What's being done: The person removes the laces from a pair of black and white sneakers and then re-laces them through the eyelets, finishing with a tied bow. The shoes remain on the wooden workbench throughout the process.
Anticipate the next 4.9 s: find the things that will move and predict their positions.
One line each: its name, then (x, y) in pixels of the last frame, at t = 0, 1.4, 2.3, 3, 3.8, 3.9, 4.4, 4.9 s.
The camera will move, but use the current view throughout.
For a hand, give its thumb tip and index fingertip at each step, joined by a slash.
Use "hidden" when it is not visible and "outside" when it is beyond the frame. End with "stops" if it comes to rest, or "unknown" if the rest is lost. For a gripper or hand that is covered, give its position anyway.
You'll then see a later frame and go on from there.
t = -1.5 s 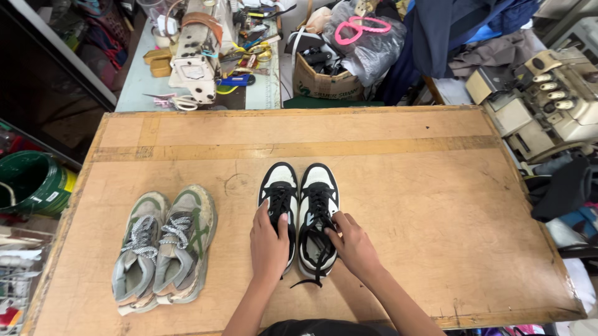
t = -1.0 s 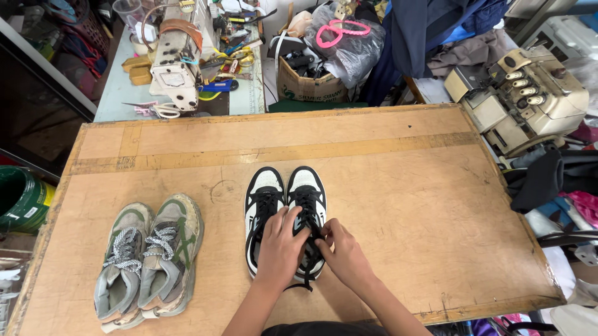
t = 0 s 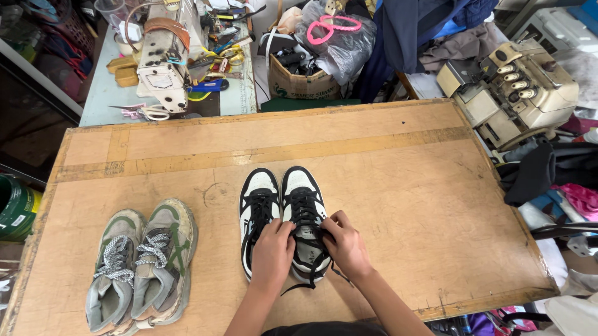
black shoelace: (307, 230) (314, 205) (308, 210) (310, 210) (303, 217) (304, 218) stops
left hand: (290, 237)/(292, 227) (303, 200)/(309, 187) (305, 205)/(305, 209) (313, 212)/(306, 215) (282, 220)/(275, 225) (284, 218)/(277, 220) (278, 221)/(273, 218) (229, 217)/(217, 211)
right hand: (326, 237)/(323, 228) (318, 219)/(312, 223) (318, 213)/(327, 187) (316, 221)/(322, 206) (344, 212)/(343, 212) (324, 227)/(324, 223) (333, 217)/(335, 221) (355, 208)/(353, 205)

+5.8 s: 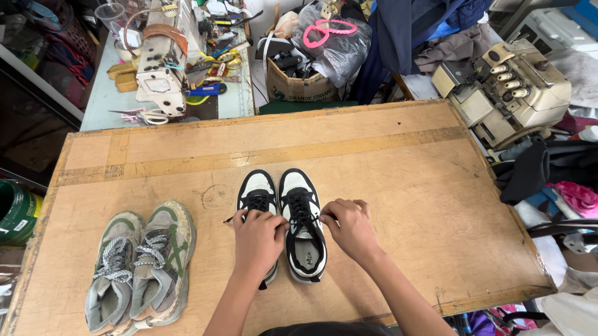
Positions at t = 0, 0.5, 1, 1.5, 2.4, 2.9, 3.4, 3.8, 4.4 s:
black shoelace: (301, 219) (304, 216) (301, 209) (300, 207) (306, 212) (308, 210) (304, 212) (301, 213) (309, 223)
left hand: (285, 224)/(284, 226) (295, 215)/(300, 219) (296, 211)/(302, 207) (293, 216)/(297, 198) (306, 215)/(301, 213) (309, 213)/(302, 215) (304, 211)/(297, 218) (297, 207)/(294, 215) (298, 223)/(293, 226)
right hand: (321, 216)/(326, 218) (319, 204)/(313, 214) (311, 205)/(305, 207) (313, 213)/(304, 201) (311, 218)/(306, 212) (309, 222)/(306, 219) (309, 226)/(308, 216) (307, 220)/(307, 216) (331, 211)/(329, 214)

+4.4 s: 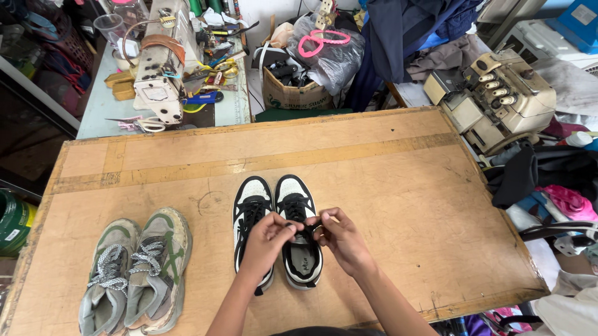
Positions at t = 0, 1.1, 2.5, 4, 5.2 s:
black and white sneaker: (299, 231) (299, 233) (322, 249) (288, 225) (299, 226)
black and white sneaker: (251, 231) (255, 235) (269, 233) stops
grey and green sneaker: (159, 271) (159, 271) (159, 271) (212, 244) (223, 243)
grey and green sneaker: (107, 277) (107, 277) (107, 277) (157, 254) (172, 245)
black shoelace: (303, 226) (287, 222) stops
left hand: (293, 228)/(288, 231) (261, 252)/(234, 227) (208, 275)/(202, 257) (207, 272)/(196, 255) (212, 239)/(204, 222)
right hand: (326, 215)/(323, 218) (307, 250)/(313, 217) (242, 285)/(238, 269) (274, 256)/(296, 211) (265, 237)/(279, 209)

